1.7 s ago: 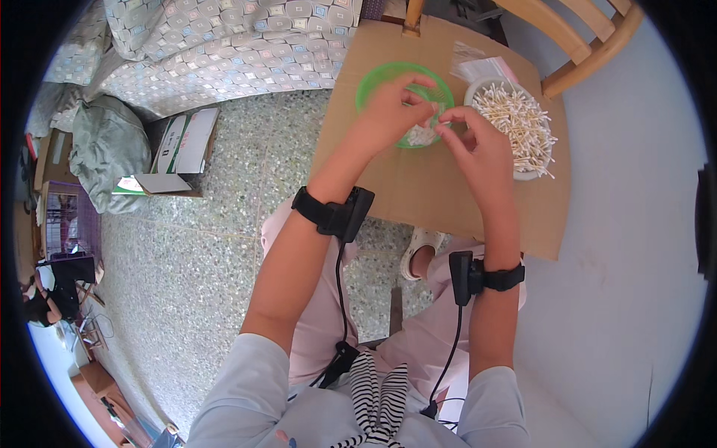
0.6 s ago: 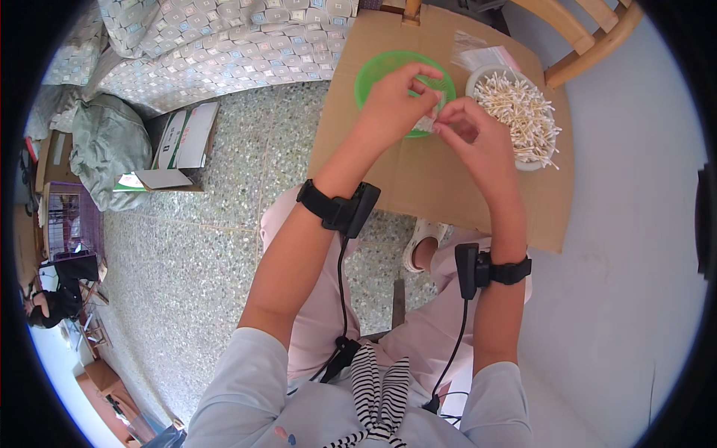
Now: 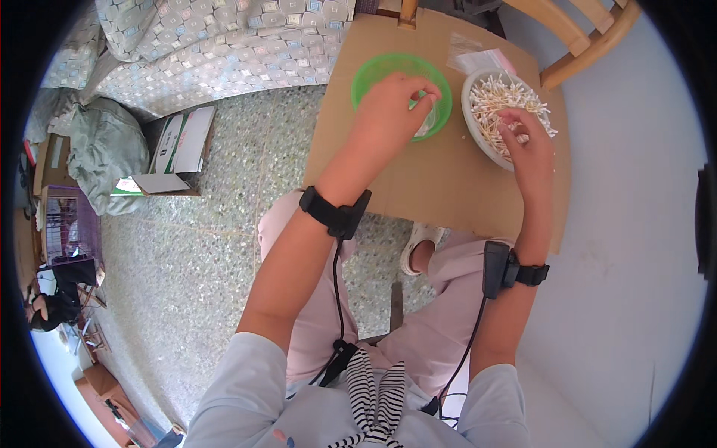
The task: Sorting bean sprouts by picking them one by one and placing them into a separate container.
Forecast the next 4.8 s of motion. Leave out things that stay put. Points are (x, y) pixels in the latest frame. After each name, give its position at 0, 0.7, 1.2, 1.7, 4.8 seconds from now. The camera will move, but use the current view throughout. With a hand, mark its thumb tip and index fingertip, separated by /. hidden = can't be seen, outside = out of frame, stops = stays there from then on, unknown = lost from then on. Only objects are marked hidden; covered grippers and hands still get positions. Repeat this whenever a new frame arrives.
left hand: (430, 101)/(429, 96) (443, 99)/(446, 91) (474, 112)/(478, 94) (464, 105)/(465, 96) (456, 106)/(458, 96)
right hand: (499, 130)/(501, 112) (482, 125)/(487, 118) (481, 104)/(484, 93) (482, 104)/(484, 93) unknown

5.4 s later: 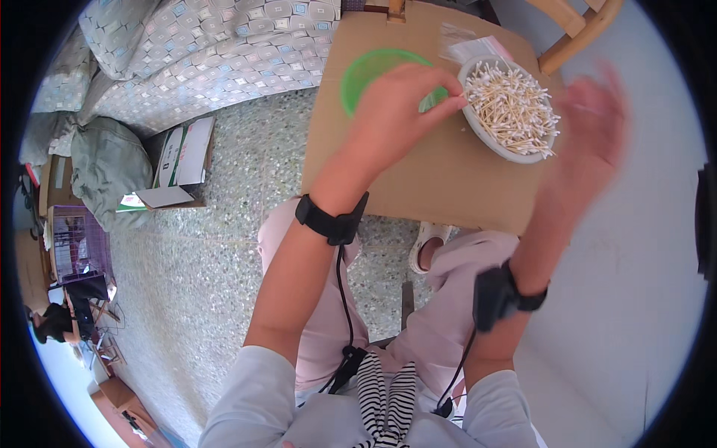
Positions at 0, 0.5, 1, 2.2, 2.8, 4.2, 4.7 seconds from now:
left hand: (458, 108)/(450, 95) (451, 110)/(446, 92) (438, 89)/(430, 76) (439, 91)/(431, 83) (440, 88)/(429, 78) (424, 95)/(415, 94) (422, 94)/(402, 94)
right hand: (586, 96)/(584, 70) (462, 95)/(462, 87) (469, 85)/(471, 78) (470, 103)/(473, 94) (483, 102)/(482, 91) (446, 107)/(454, 79) (482, 125)/(482, 112)

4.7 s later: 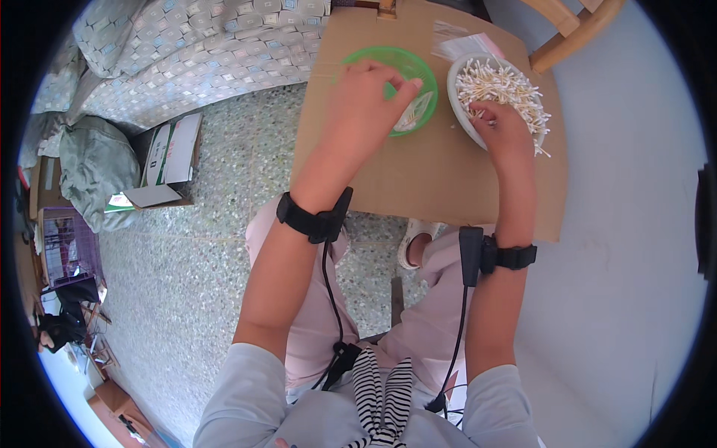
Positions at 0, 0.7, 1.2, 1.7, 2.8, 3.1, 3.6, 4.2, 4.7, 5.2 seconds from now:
wooden cotton swab: hidden (493, 106) (449, 83) (455, 85) (471, 88) (471, 81) (461, 86) (469, 86) (450, 105) (430, 102)
left hand: (415, 88)/(395, 88) (447, 91)/(439, 71) (447, 92)/(440, 80) (448, 102)/(444, 89) (450, 100)/(444, 83) (445, 88)/(441, 76) (440, 92)/(437, 75) (443, 92)/(441, 77) (421, 108)/(406, 100) (420, 87)/(412, 92)
right hand: (475, 121)/(475, 108) (482, 107)/(484, 101) (444, 94)/(444, 85) (441, 102)/(440, 94) (477, 94)/(480, 81) (486, 93)/(488, 86) (472, 100)/(477, 91) (478, 97)/(482, 89) (463, 112)/(466, 102) (428, 110)/(430, 95)

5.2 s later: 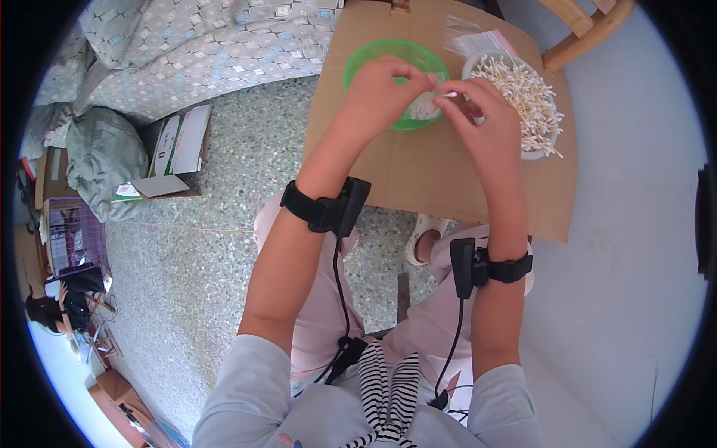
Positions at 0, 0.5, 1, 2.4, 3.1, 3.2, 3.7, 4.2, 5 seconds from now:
wooden cotton swab: hidden hidden hidden hidden (472, 87) (467, 87) (476, 83) (474, 84) (465, 71)
left hand: (432, 81)/(423, 86) (431, 81)/(421, 90) (435, 80)/(426, 91) (427, 85)/(420, 78) (466, 105)/(466, 89) (463, 103)/(462, 85) (467, 95)/(460, 80) (469, 94)/(461, 78) (461, 84)/(463, 69)
right hand: (439, 104)/(442, 90) (449, 100)/(450, 91) (442, 111)/(439, 98) (499, 95)/(504, 87) (467, 93)/(471, 79) (463, 95)/(466, 80) (493, 88)/(498, 79) (466, 97)/(468, 90) (489, 86)/(498, 80)

